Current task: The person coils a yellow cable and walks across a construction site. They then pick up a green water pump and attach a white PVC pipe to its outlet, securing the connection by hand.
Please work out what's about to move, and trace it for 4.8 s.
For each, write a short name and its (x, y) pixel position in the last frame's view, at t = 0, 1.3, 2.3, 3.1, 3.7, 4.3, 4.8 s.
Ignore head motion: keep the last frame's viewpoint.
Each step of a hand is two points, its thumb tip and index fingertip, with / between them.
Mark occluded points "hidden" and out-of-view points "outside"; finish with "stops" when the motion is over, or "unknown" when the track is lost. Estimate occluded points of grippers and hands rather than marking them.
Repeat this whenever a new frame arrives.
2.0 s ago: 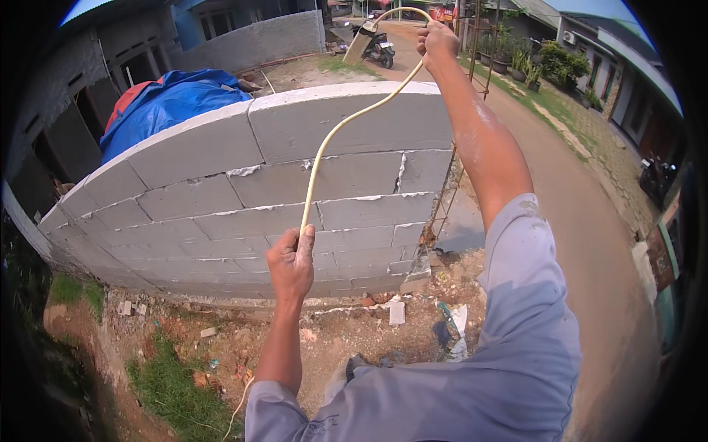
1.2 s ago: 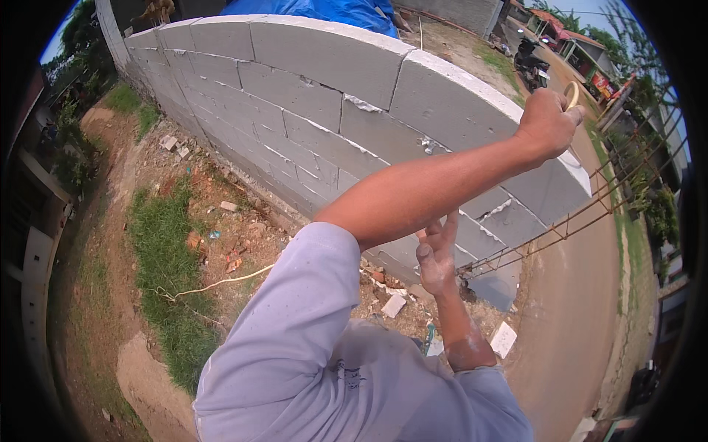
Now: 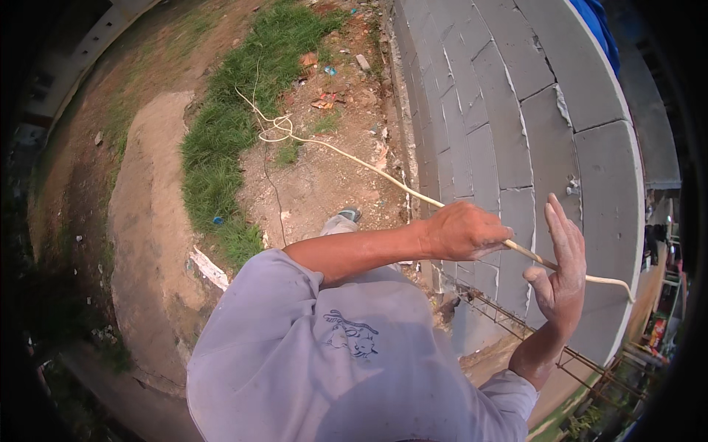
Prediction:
yellow extension cable with black plug lead: (440, 204) (405, 129) (391, 167) (342, 123) (416, 106) (417, 60) (404, 75)
left hand: (498, 247)/(503, 238) (304, 119)/(288, 122) (380, 113)/(384, 112) (384, 146)/(389, 144) (348, 149)/(350, 147) (351, 90)/(360, 91) (348, 97)/(355, 103)
right hand: (516, 281)/(552, 206) (624, 242)/(625, 226) (612, 282)/(619, 263) (363, 131)/(369, 125) (483, 33)/(482, 38) (521, 59)/(513, 60) (498, 102)/(492, 101)

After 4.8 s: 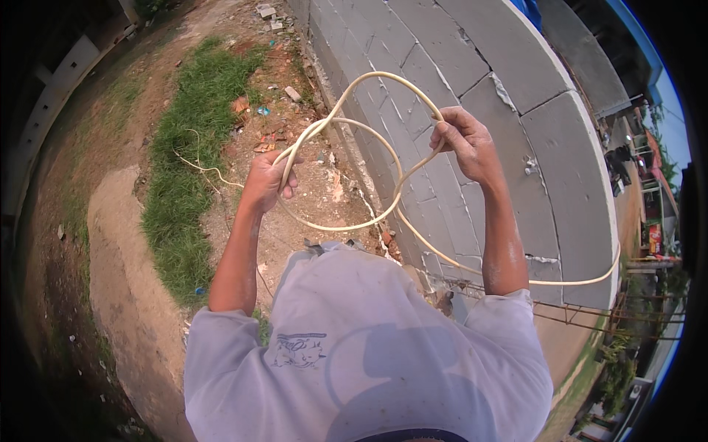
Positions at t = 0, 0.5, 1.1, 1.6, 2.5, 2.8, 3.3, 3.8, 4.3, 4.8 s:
yellow extension cable with black plug lead: (343, 122) (327, 113) (292, 110) (306, 145) (367, 95) (373, 143) (400, 228) (405, 213) (230, 227) (230, 227)
left hand: (293, 157)/(301, 160) (295, 164)/(302, 160) (256, 156)/(254, 161) (300, 169)/(293, 173) (349, 170)/(355, 171) (359, 221)/(357, 220) (385, 246)/(387, 239) (335, 276)/(330, 272) (276, 329)/(279, 332) (277, 338)/(280, 337)
right hand: (441, 123)/(435, 124) (341, 184)/(337, 181) (330, 137)/(340, 125) (336, 135)/(331, 126) (371, 203)/(354, 186) (450, 220)/(436, 227) (434, 245)/(455, 223) (474, 196)/(474, 198) (430, 245)/(432, 237) (321, 217)/(324, 217)

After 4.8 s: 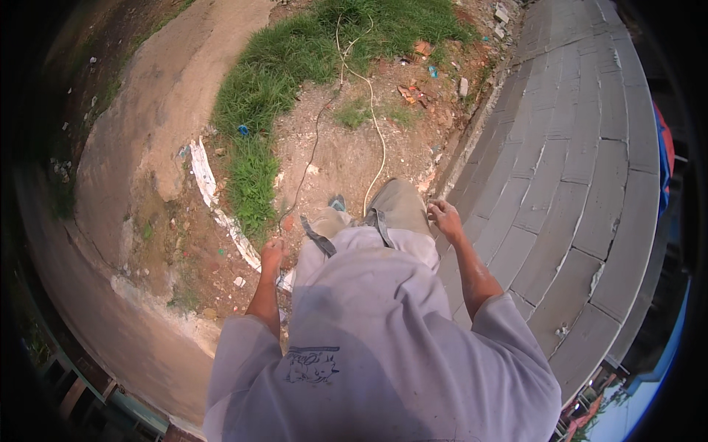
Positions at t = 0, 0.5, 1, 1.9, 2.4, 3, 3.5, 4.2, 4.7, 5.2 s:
yellow extension cable with black plug lead: (381, 138) (381, 138) (381, 138) (300, 196) (303, 187) (318, 175) (322, 109) (316, 49) outside outside
left hand: (281, 240)/(285, 241) (320, 275)/(324, 274) (346, 224)/(323, 227) (328, 233)/(306, 247) (323, 230)/(301, 242) (321, 230)/(300, 239) (258, 142)/(276, 132) (204, 36)/(211, 31) outside outside
right hand: (432, 206)/(430, 206) (428, 192)/(428, 192) (345, 137)/(347, 138) (308, 221)/(306, 216) (314, 205)/(315, 205) (308, 218)/(306, 218) (310, 153)/(306, 152) (379, 57)/(381, 57) outside unknown

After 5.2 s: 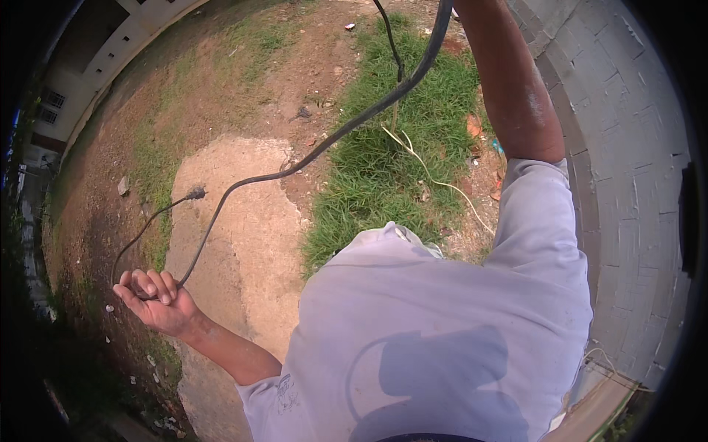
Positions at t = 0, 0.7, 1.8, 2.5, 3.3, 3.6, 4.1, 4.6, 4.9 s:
yellow extension cable with black plug lead: (337, 135) (241, 161) (361, 190) (373, 190) (405, 116) (338, 129) (245, 148) (265, 12) outside
left hand: (118, 293)/(127, 273) (197, 155)/(196, 148) (198, 160)/(193, 161) (199, 159)/(201, 164) (220, 134)/(215, 136) (204, 117)/(198, 120) (151, 78)/(150, 82) (148, 3)/(150, 6) outside

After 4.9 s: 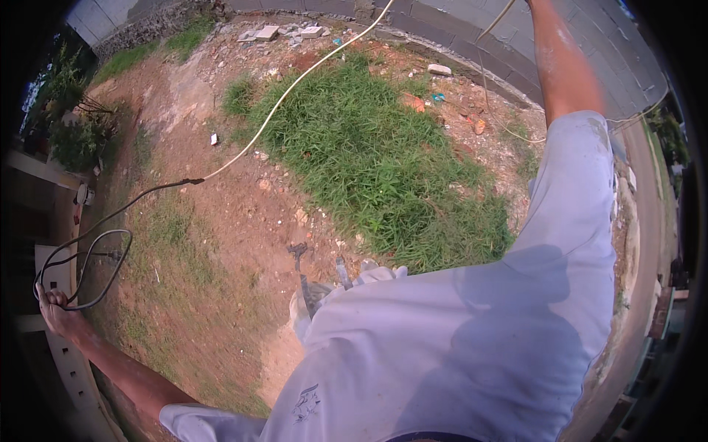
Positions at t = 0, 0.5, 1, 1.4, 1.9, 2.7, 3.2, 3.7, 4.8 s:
yellow extension cable with black plug lead: (277, 105) (189, 129) (155, 156) (134, 117) (126, 148) (79, 172) (78, 168) (68, 161) (67, 156)
left hand: (41, 284)/(48, 286) (122, 208)/(128, 209) (128, 207)/(132, 204) (98, 197)/(102, 195) (94, 189)/(97, 190) (73, 187)/(75, 189) (68, 181)/(70, 183) (64, 175)/(66, 175) (65, 172)/(66, 172)
right hand: outside (337, 219)/(343, 213) (249, 195)/(254, 198) (103, 181)/(113, 193) (118, 149)/(117, 153) (85, 140)/(85, 142) (82, 138)/(82, 140) (75, 140)/(75, 141) (71, 153)/(71, 154)

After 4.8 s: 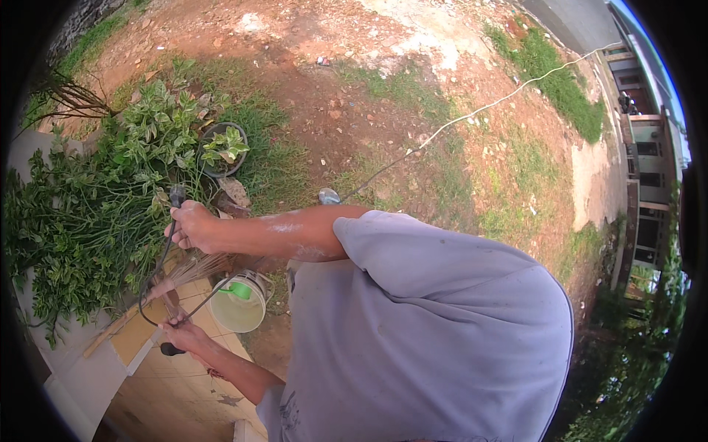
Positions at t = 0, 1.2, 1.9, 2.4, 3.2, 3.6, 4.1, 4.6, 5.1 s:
yellow extension cable with black plug lead: (420, 147) (415, 124) (464, 113) stops
left hand: (160, 319)/(166, 314) (277, 316)/(282, 316) (238, 282)/(241, 284) (267, 227)/(267, 233) (438, 148)/(427, 148) (500, 138)/(496, 138) (551, 155)/(548, 156) (553, 149)/(550, 150) (586, 158)/(585, 156)
right hand: (175, 205)/(175, 211) (201, 204)/(203, 197) (364, 192)/(366, 194) (408, 210)/(406, 210) (511, 213)/(506, 212) (521, 239)/(517, 238) (533, 234)/(531, 233) (577, 209)/(574, 209) (565, 211)/(563, 212)

